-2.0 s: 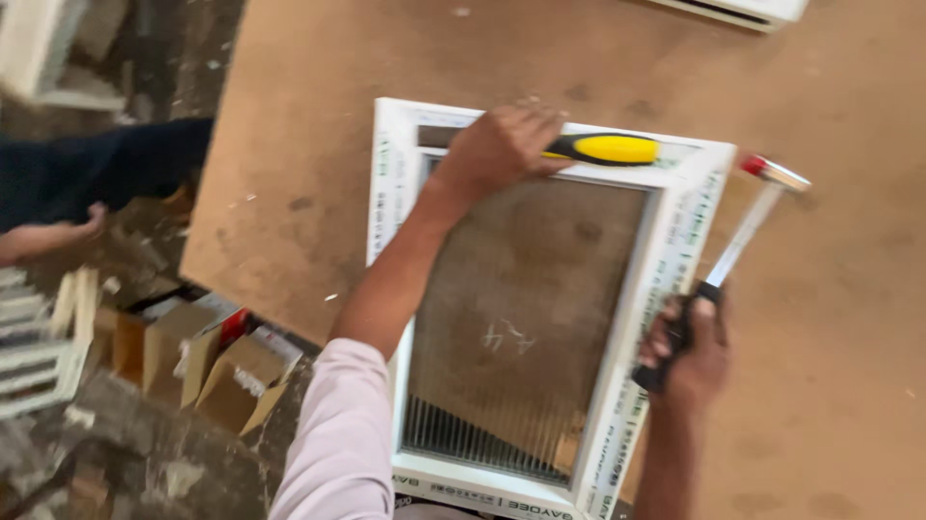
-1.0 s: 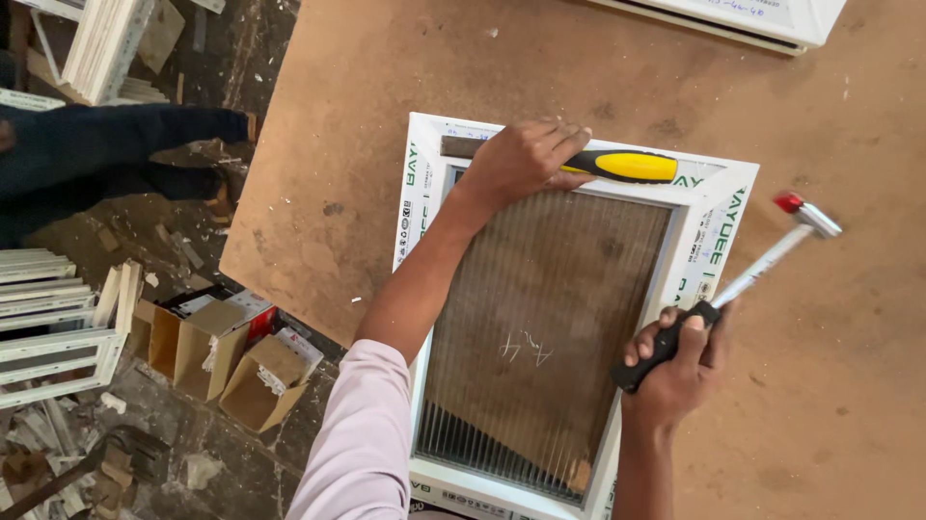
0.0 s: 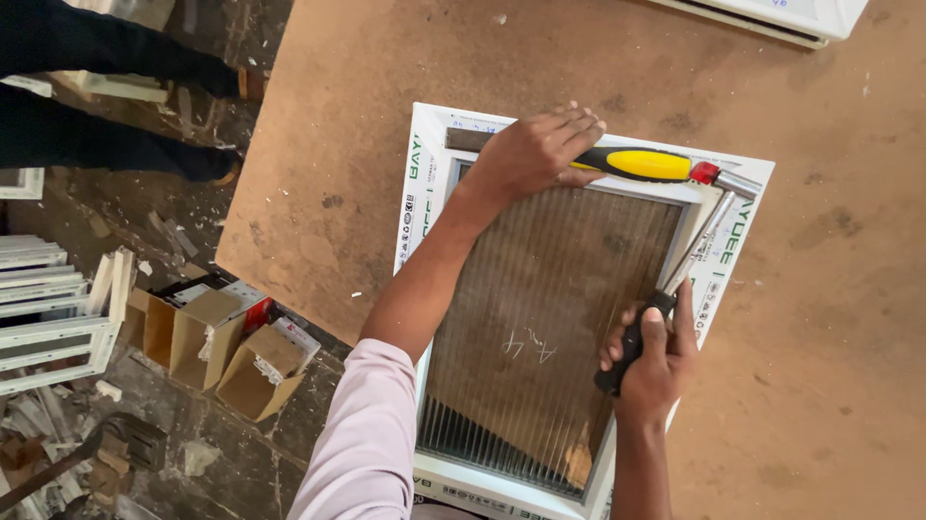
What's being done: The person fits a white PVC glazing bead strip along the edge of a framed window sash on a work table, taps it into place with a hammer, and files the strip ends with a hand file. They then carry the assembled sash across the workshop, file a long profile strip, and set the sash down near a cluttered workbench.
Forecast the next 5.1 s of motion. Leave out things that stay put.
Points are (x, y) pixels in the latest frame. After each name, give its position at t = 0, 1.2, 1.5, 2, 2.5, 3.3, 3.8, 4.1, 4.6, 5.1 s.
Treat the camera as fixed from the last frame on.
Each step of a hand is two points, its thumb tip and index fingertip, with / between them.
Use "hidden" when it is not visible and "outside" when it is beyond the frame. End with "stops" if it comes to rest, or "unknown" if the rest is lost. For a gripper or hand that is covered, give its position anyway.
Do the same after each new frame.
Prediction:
red-tipped hammer with black grip: (677, 279) (779, 348) (823, 370) (841, 374) stops
flat file with yellow-black handle: (570, 155) (633, 232) (600, 407) (550, 258) (513, 221) (509, 225) (511, 224) (508, 220) (507, 219) (630, 276)
left hand: (600, 178)/(594, 126) (629, 230)/(629, 195) (620, 413)/(636, 403) (548, 283)/(542, 248) (474, 165)/(421, 144) (470, 169)/(420, 146) (473, 169)/(418, 145) (469, 170)/(419, 146) (470, 170)/(420, 146) (445, 113)/(411, 125)
right hand: (663, 318)/(705, 284) (745, 371)/(793, 342) (775, 394)/(814, 378) (566, 310)/(586, 248) (548, 268)/(546, 221) (542, 271)/(541, 227) (544, 273)/(541, 228) (542, 271)/(539, 226) (536, 264)/(533, 217) (620, 325)/(638, 291)

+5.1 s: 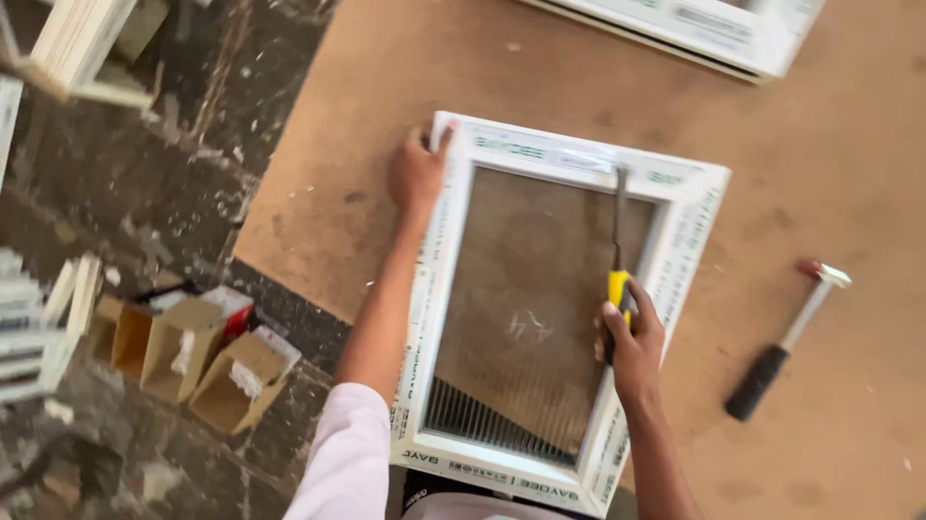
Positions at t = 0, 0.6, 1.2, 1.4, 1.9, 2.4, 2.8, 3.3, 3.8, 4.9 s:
white PVC window sash with ribbed glass: (538, 312) (515, 304) (523, 274) (528, 280) (536, 343) outside outside (527, 500) (453, 484) (500, 413)
flat file with yellow-black handle: (618, 263) (701, 341) (706, 368) stops
left hand: (457, 123)/(422, 133) (453, 263)/(427, 225) (426, 390)/(386, 380) (433, 399)/(399, 380) (439, 469)/(428, 438) outside outside outside outside outside
right hand: (608, 307)/(621, 279) (675, 372)/(694, 373) (593, 405)/(641, 377) (575, 411)/(643, 377) (587, 486)/(645, 474) outside outside outside (644, 478)/outside (475, 259)/(507, 229)

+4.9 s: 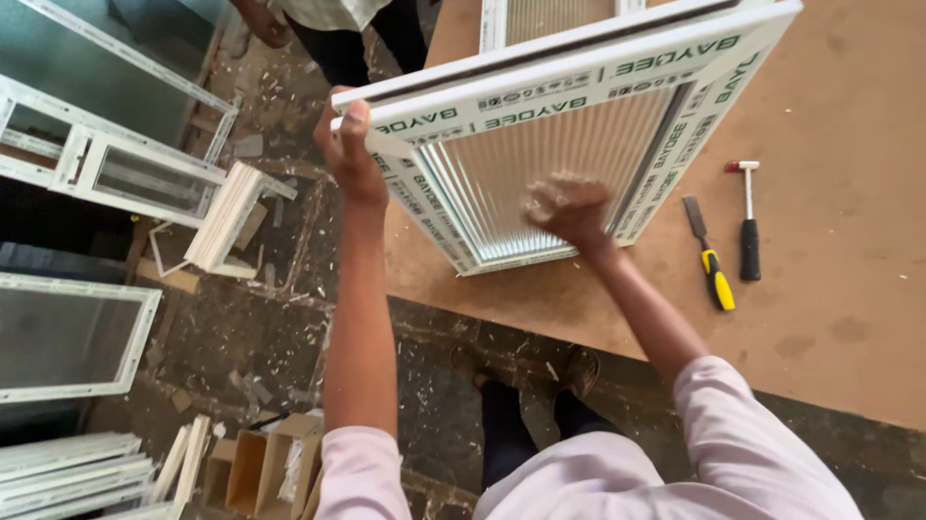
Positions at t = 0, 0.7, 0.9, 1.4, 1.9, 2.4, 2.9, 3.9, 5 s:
white PVC window sash with ribbed glass: (550, 159) (558, 172) (579, 197) (414, 66) (271, 197) (266, 205) (336, 143) (328, 146) (416, 390)
left hand: (353, 107)/(367, 113) (439, 217)/(431, 195) (463, 245)/(447, 226) (257, 257)/(241, 220) outside outside outside/(7, 302) outside/(28, 316) (285, 385)/(298, 352)
right hand: (521, 202)/(533, 185) (588, 232)/(624, 207) (648, 202)/(650, 197) (652, 106)/(648, 106) (647, 71)/(635, 44) (630, 66)/(619, 73) outside/(667, 8) outside/(678, 32) (394, 433)/(396, 379)

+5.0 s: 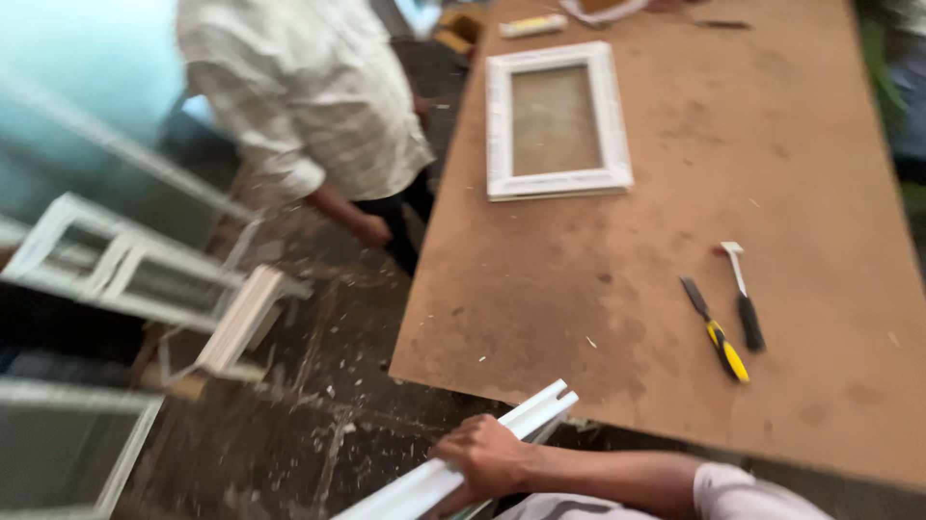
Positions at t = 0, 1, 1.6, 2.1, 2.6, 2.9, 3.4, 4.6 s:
white PVC window sash with ribbed glass: (456, 474) (397, 434) (433, 416) (427, 390) (406, 373) (419, 368) (460, 365) (488, 342)
left hand: (322, 476)/(333, 442) (346, 352)/(378, 346) (395, 348)/(414, 338) (254, 376)/(271, 353) (271, 339)/(282, 342) (320, 329)/(331, 333) (373, 320)/(383, 321) (395, 315)/(400, 326)
right hand: (441, 517)/(439, 460) (441, 474)/(465, 438) (518, 423)/(526, 396) (505, 388)/(528, 349) (433, 377)/(460, 344) (422, 395)/(446, 364) (455, 374)/(481, 345) (463, 341)/(498, 318)

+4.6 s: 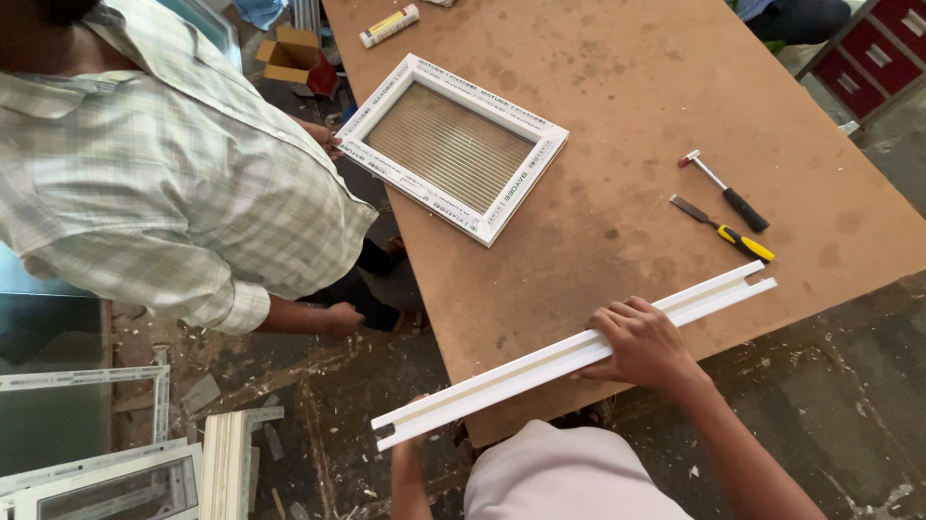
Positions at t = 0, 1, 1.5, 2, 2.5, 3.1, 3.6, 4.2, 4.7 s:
left hand: (439, 384)/(447, 390) (437, 375)/(442, 387) (439, 370)/(442, 386) (437, 373)/(441, 392) (443, 391)/(453, 399) (440, 383)/(450, 391) (429, 390)/(441, 391) (431, 407)/(440, 406) (425, 401)/(437, 395)

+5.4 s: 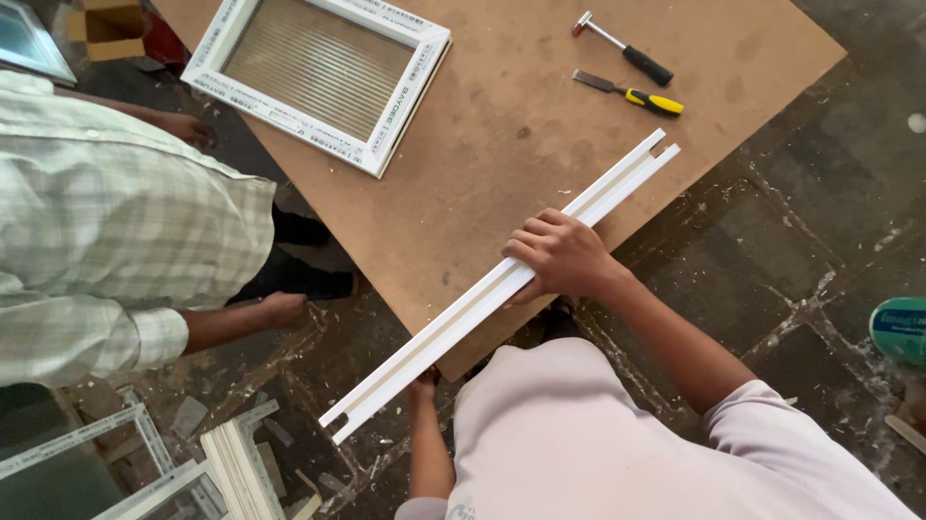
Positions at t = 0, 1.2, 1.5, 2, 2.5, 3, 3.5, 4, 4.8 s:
white PVC window sash with ribbed glass: (501, 285) (529, 250) (521, 255) (520, 257) (514, 258) (510, 265) (510, 267) (513, 251) (509, 249)
flat file with yellow-black handle: (627, 92) (627, 92) (627, 92) (626, 109) (746, 240) (752, 231) (752, 227) (761, 221) (742, 212)
left hand: (401, 341)/(415, 337) (629, 185)/(565, 146) (679, 162)/(636, 144) (675, 168)/(614, 171) (694, 179)/(620, 167) (696, 181)/(620, 168) (696, 179)/(621, 169) (713, 178)/(617, 155) (705, 159)/(623, 155)
right hand: (504, 299)/(516, 253) (696, 83)/(701, 74) (618, 138)/(626, 107) (628, 128)/(635, 118) (775, 275)/(768, 238) (777, 272)/(777, 231) (779, 269)/(777, 228) (797, 266)/(790, 221) (767, 259)/(764, 212)

